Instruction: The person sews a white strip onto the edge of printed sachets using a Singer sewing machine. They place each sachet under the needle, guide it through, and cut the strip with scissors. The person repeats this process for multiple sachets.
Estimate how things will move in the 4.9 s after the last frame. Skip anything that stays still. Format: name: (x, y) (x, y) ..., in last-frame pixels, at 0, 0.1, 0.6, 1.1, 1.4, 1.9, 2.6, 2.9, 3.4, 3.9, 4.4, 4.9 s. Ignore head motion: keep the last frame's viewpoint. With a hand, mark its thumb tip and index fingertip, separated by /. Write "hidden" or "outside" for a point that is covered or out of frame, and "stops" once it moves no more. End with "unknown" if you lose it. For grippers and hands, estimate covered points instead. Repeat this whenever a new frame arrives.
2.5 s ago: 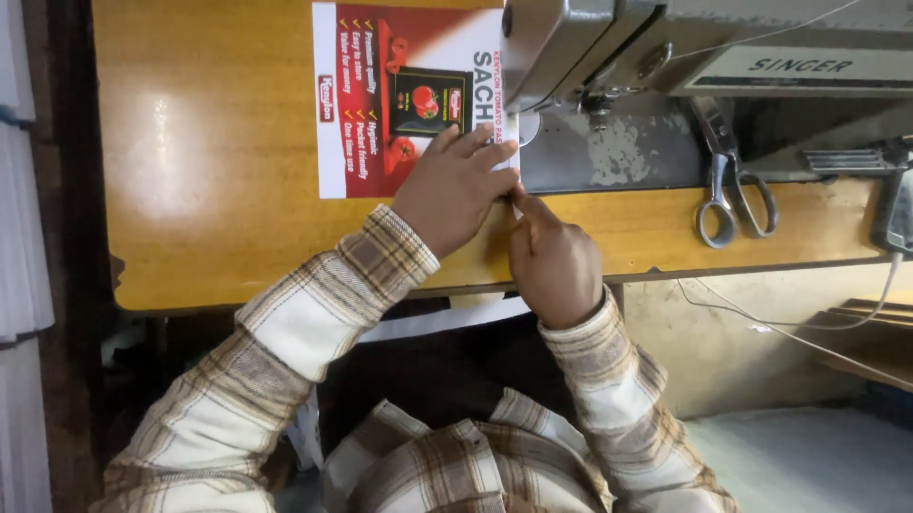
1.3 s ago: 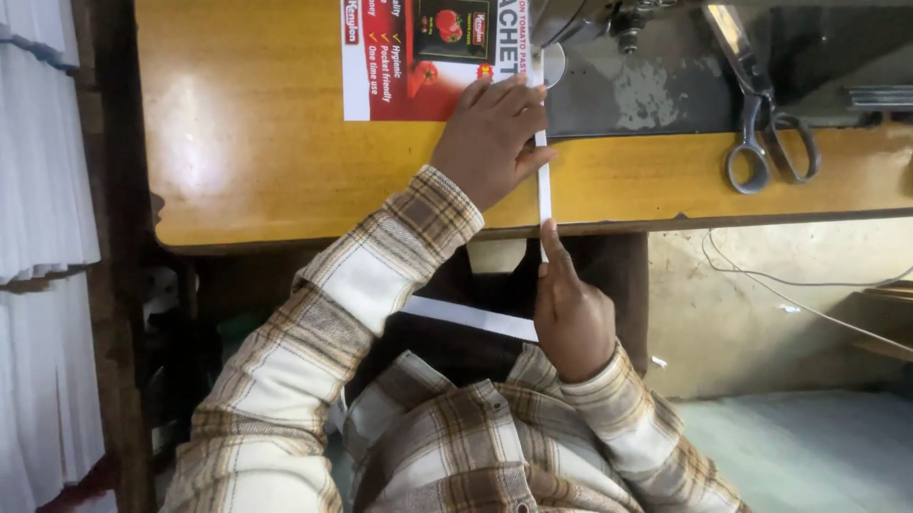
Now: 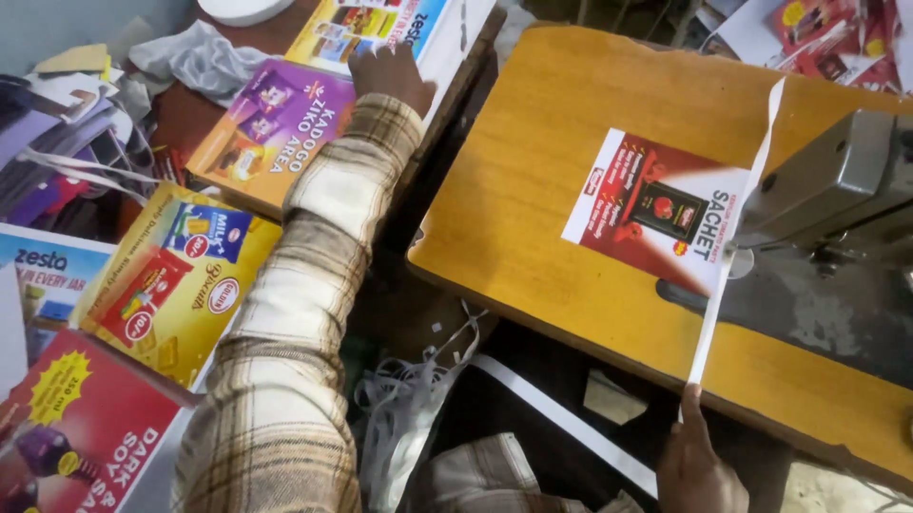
red tomato paste printed sheet: (656, 208) (656, 208) (656, 208) (656, 208) (656, 208) (656, 208) (668, 200) (674, 194) (684, 181) (669, 204) stops
blue and yellow Zesta printed sheet: (368, 26) (367, 31) (413, 60) (581, 240) (572, 237) (575, 241) (573, 249) (575, 248) (584, 228) (587, 229) (612, 300) (613, 315)
long white strip: (705, 342) (702, 340) (699, 352) (693, 353) (694, 354) (693, 358) (686, 364) (689, 358) (697, 338) (698, 332) (694, 354) (698, 360)
left hand: (433, 82)/(401, 48) (416, 80)/(407, 68) (482, 69)/(478, 72) (656, 339)/(635, 307) (686, 321)/(699, 278) (704, 319)/(711, 280) (704, 359)/(707, 305) (702, 355)/(707, 301) (710, 332)/(715, 280) (687, 323)/(720, 255) (640, 392)/(656, 366) (635, 425)/(651, 389)
right hand: (676, 430)/(690, 384) (673, 428)/(689, 381) (675, 435)/(689, 393) (667, 427)/(676, 379) (674, 433)/(680, 386) (674, 431)/(682, 386) (666, 432)/(684, 390) (675, 425)/(686, 382) (687, 400)/(698, 359) (684, 393)/(697, 361) (703, 404)/(695, 366) (698, 403)/(698, 366)

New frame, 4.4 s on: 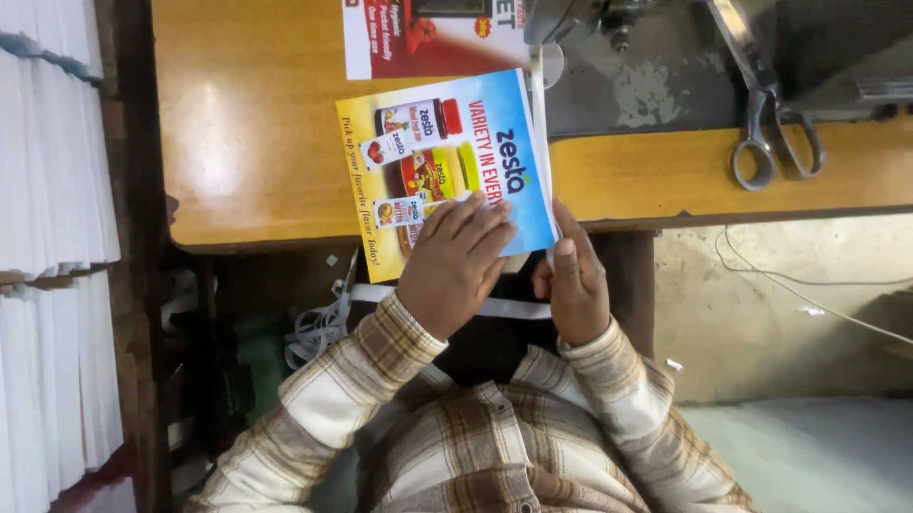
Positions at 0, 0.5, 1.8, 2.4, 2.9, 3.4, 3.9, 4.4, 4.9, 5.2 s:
blue and yellow Zesta printed sheet: (445, 174) (452, 191) (453, 188) (448, 183) (444, 148) (443, 132) (460, 118) (440, 60) (439, 39) (437, 27)
long white strip: (548, 192) (552, 198) (547, 194) (544, 186) (542, 165) (545, 189) (558, 188) (544, 139) (544, 123) (544, 134)
left hand: (512, 258)/(516, 225) (518, 295)/(520, 250) (517, 166)/(560, 116) (547, 194)/(539, 152) (542, 161)/(537, 118) (548, 172)/(542, 131) (560, 179)/(554, 144) (532, 152)/(543, 145) (534, 126)/(544, 116) (533, 133)/(542, 121)
right hand: (570, 243)/(555, 203) (564, 245)/(556, 203) (549, 258)/(555, 215) (548, 255)/(550, 216) (548, 228)/(548, 184) (564, 265)/(550, 216) (573, 248)/(560, 204) (555, 190)/(542, 157) (552, 160)/(541, 134) (553, 153)/(541, 126)

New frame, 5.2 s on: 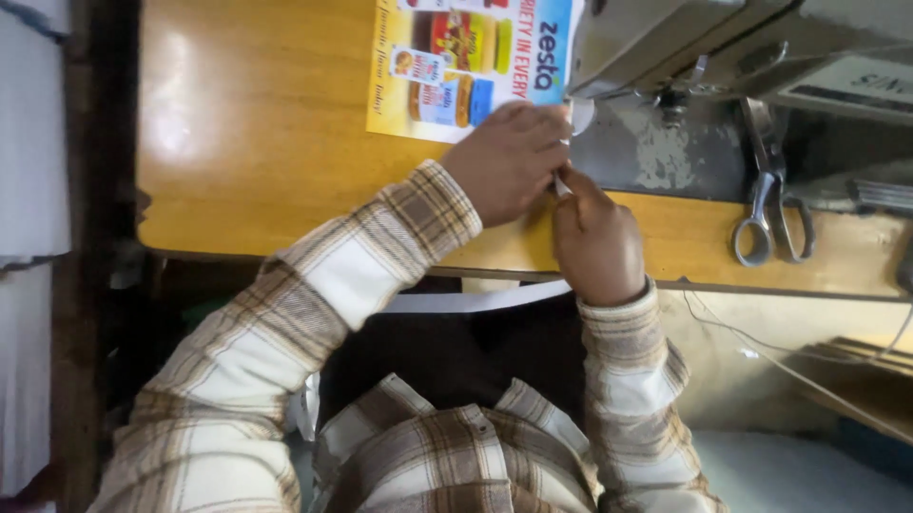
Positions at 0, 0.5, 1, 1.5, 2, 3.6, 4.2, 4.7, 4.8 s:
purple Kadogo printed sheet: hidden outside outside outside outside (351, 120) (397, 201) (387, 155) (385, 151)
long white strip: (562, 178) (556, 225) (559, 237) (558, 224) (565, 221) (568, 212) (553, 214) (559, 226) (559, 224)
left hand: (551, 175)/(561, 165) (560, 177)/(560, 171) (540, 262)/(559, 234) (333, 246)/(340, 222) outside (377, 181)/(380, 184) (506, 249)/(493, 243) (547, 221)/(531, 177) (560, 209)/(557, 163)
right hand: (570, 200)/(559, 168) (558, 300)/(565, 256) (554, 309)/(558, 265) (554, 305)/(567, 259) (564, 297)/(569, 256) (555, 304)/(572, 258) (549, 303)/(564, 255) stops

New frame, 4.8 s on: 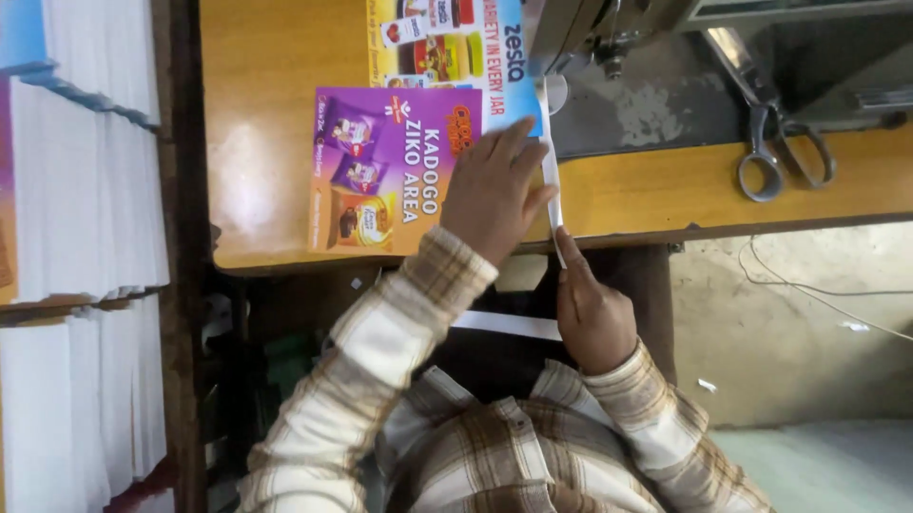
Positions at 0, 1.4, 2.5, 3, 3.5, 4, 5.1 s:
blue and yellow Zesta printed sheet: (449, 46) (444, 60) (442, 70) stops
purple Kadogo printed sheet: (397, 171) (409, 168) (410, 157) (437, 183) (462, 199) (461, 195) (459, 192)
long white strip: (553, 202) (553, 219) (553, 194) (553, 215) (556, 222) (552, 214) (553, 224)
left hand: (555, 190)/(542, 150) (564, 209)/(549, 164) (546, 187)/(541, 155) (510, 269)/(509, 223) (546, 288)/(534, 239) (543, 203)/(530, 187) (557, 219)/(549, 173)
right hand: (566, 279)/(557, 230) (565, 280)/(559, 239) (566, 258)/(562, 221) (568, 264)/(561, 229) (576, 268)/(563, 228) (558, 274)/(556, 233) (563, 287)/(558, 247)

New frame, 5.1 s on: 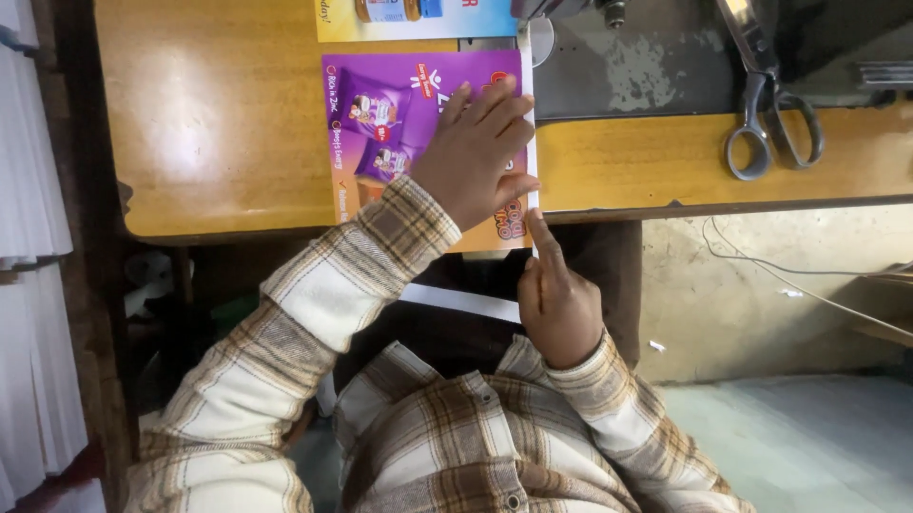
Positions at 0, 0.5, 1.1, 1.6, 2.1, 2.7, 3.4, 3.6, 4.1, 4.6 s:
purple Kadogo printed sheet: (428, 151) (428, 162) (428, 159) (426, 156) (429, 128) (424, 105) (416, 45) (415, 29) outside outside
long white strip: (534, 192) (531, 193) (530, 192) (529, 191) (532, 171) (530, 186) (532, 139) (531, 128) (530, 103) (528, 113)
left hand: (538, 187)/(532, 133) (540, 174)/(529, 125) (539, 161)/(529, 113) (539, 162)/(530, 118) (544, 135)/(524, 96) (542, 195)/(528, 142) (531, 166)/(525, 157) (530, 145)/(524, 140) (525, 111)/(522, 100) (533, 102)/(527, 95)
right hand: (540, 263)/(538, 220) (541, 268)/(535, 222) (536, 269)/(535, 224) (534, 272)/(533, 224) (531, 254)/(530, 195) (534, 252)/(524, 209) (543, 201)/(528, 163) (539, 181)/(525, 147) (542, 151)/(529, 110) (543, 147)/(530, 121)

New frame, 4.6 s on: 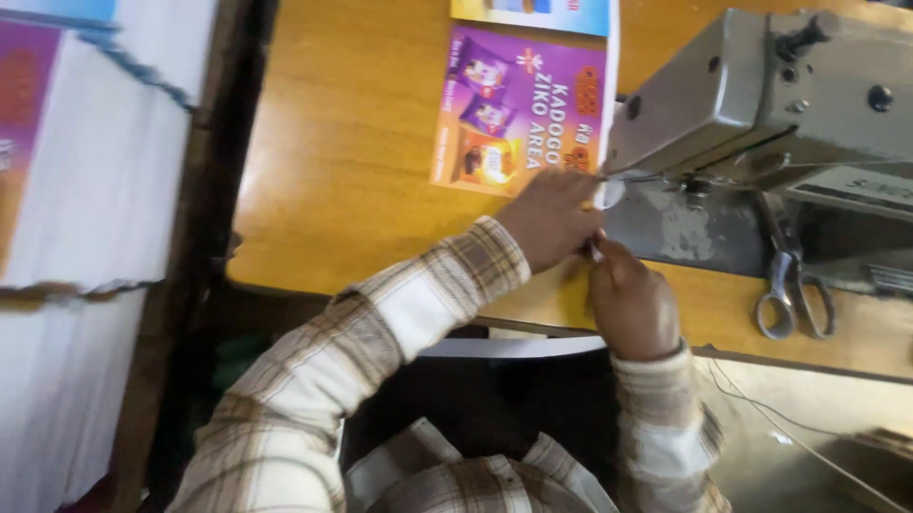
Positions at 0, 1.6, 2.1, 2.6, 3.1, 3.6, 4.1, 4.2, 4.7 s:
purple Kadogo printed sheet: (521, 111) (543, 130) stops
yellow biscuit printed sheet: hidden outside (147, 354) (350, 315) (507, 285) (518, 287) (520, 285) (520, 284) (517, 274)
long white strip: (595, 239) (603, 299) (603, 293) (614, 299) (615, 282) (613, 314) (608, 311) stops
left hand: (603, 233)/(597, 225) outside unknown
right hand: (603, 270)/(593, 245) (575, 385)/(601, 342) (582, 380)/(606, 343) (603, 385)/(613, 341) (605, 374)/(607, 340) (610, 380)/(614, 338) (599, 381)/(609, 337) (599, 379)/(606, 337) (603, 364)/(604, 321)

